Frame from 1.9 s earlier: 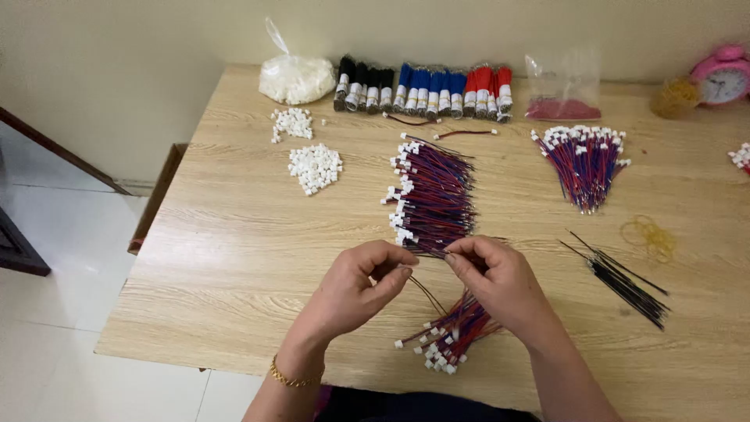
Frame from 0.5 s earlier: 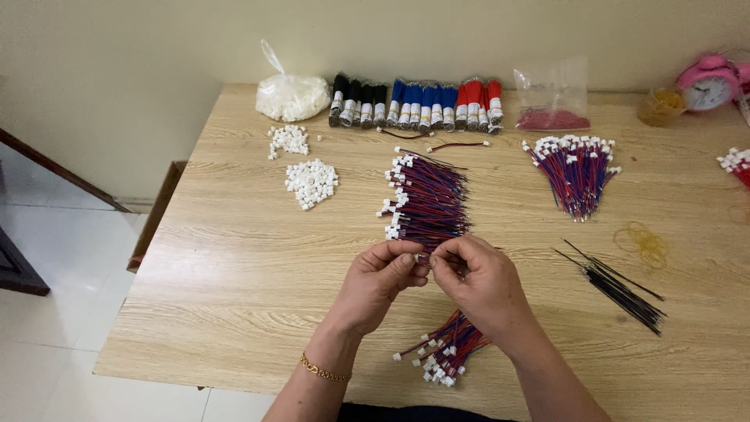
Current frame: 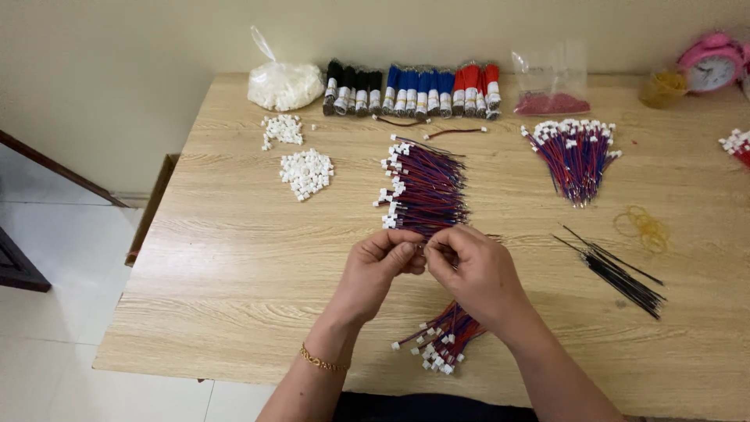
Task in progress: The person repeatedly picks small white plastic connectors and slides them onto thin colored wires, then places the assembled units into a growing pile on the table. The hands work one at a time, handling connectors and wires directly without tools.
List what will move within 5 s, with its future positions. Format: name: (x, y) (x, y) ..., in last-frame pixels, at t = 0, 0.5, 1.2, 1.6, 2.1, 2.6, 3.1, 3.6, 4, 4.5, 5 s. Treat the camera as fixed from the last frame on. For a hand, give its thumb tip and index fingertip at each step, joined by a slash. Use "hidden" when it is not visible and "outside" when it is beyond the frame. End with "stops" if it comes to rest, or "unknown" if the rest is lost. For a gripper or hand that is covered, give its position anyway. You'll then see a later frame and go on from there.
bunch of black wires: (616, 272) (616, 272) (616, 272) (616, 272) (616, 272) (616, 272) (616, 272) (616, 272) (616, 272) (616, 251) (625, 252)
wire lead with white connector: hidden hidden hidden (448, 284) (419, 249) (420, 251) (426, 250) (424, 244) (434, 252) stops
left hand: (410, 245)/(418, 237) (421, 245)/(427, 237) (456, 355)/(454, 324) (446, 301)/(446, 294) (408, 239)/(422, 240) (409, 239)/(423, 242) (418, 241)/(431, 242) (417, 215)/(425, 213) (406, 248)/(407, 229) (398, 277)/(402, 255) (402, 279)/(406, 255)
right hand: (426, 249)/(431, 251) (430, 244)/(433, 243) (492, 231)/(491, 234) (467, 249)/(465, 239) (434, 253)/(436, 251) (433, 256)/(434, 261) (435, 252)/(437, 256) (520, 245)/(519, 220) (595, 272)/(618, 257) (611, 259)/(611, 267) (622, 260)/(616, 252)

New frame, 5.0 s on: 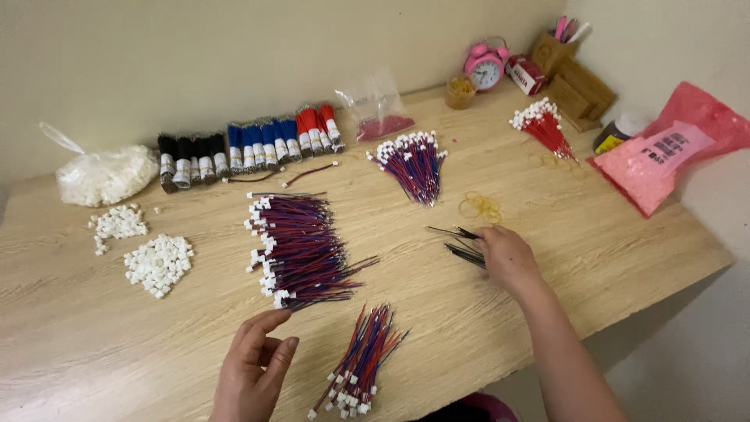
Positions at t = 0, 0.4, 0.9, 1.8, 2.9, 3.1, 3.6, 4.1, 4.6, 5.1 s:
bunch of black wires: (471, 237) (494, 206) (459, 216) (429, 233) (407, 240) (390, 262) (373, 277) (283, 313) (290, 289) (310, 300)
small bunch of red and blue wires with connectors: (363, 361) (363, 361) (363, 361) (363, 361) (363, 361) (371, 353) (355, 354) (343, 366) (334, 371) (334, 371)
left hand: (292, 342)/(289, 316) (298, 341)/(295, 316) (302, 346)/(300, 320) (299, 349)/(298, 324) (335, 358)/(333, 341) (350, 401)/(334, 356) (324, 383)/(320, 350) (306, 364)/(304, 347) (310, 358)/(309, 349) (287, 333)/(292, 320)
right hand: (478, 241)/(474, 235) (498, 216)/(488, 221) (454, 219)/(446, 218) (421, 238)/(414, 234) (405, 242)/(398, 232) (396, 261)/(389, 259) (384, 273)/(375, 276) (305, 315)/(301, 308) (312, 287)/(307, 283) (327, 296)/(324, 299)

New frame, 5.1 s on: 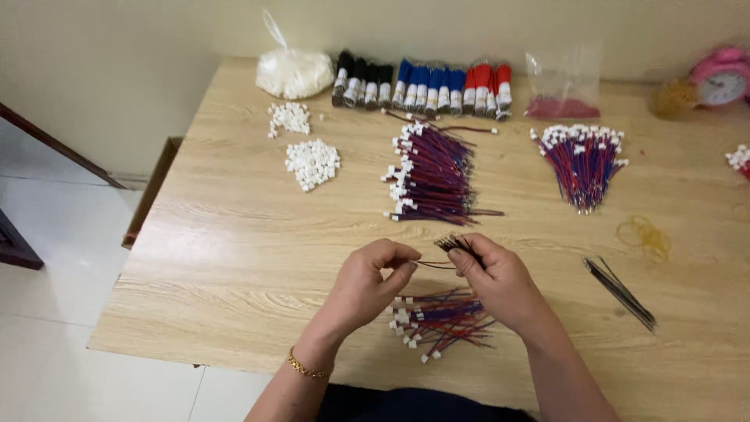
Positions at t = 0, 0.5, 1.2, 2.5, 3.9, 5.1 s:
bunch of black wires: (459, 246) (457, 258) (462, 249) (451, 250) (465, 249) (480, 241)
wire lead with white connector: (429, 264) (432, 258) (432, 253) (430, 247) (428, 220) hidden
wire lead with white connector: hidden hidden hidden hidden (420, 272) (448, 256)
left hand: (411, 266)/(419, 257) (430, 255)/(432, 254) (426, 249)/(430, 247) (424, 245)/(429, 245) (410, 265)/(420, 252) (426, 244)/(434, 233)
right hand: (455, 251)/(448, 253) (449, 255)/(443, 259) (440, 255)/(439, 252) (433, 250)/(440, 253) (453, 253)/(446, 246) (462, 246)/(453, 236)

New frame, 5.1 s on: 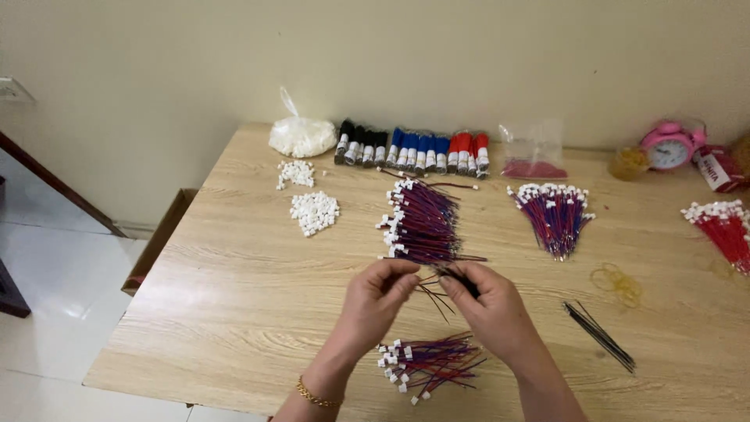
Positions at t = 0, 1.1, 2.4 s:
bunch of black wires: (459, 279) (440, 285) (439, 269)
wire lead with white connector: (431, 293) (410, 284) (419, 270)
right hand: (443, 283)/(436, 274) (423, 288)/(425, 287) (422, 272)/(426, 276)

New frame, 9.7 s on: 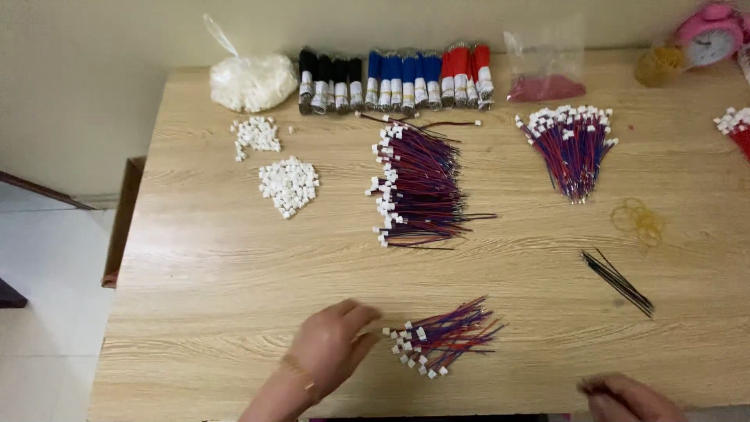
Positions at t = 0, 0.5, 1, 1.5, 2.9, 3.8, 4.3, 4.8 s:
bunch of black wires: (593, 388) (506, 304) (478, 286) (471, 289) (462, 264) (459, 260) (453, 261) (451, 262)
left hand: (384, 333)/(389, 311) (412, 346)/(407, 326) (411, 335)/(415, 321) (404, 334)/(400, 308) (420, 269)/(422, 261) (410, 257)/(418, 251) (415, 258)/(420, 250) (421, 264)/(426, 256)
right hand: (592, 391)/(576, 379) (497, 312)/(490, 305) (473, 292)/(466, 285) (458, 299)/(453, 287) (442, 267)/(439, 267) (438, 270)/(443, 266) stops

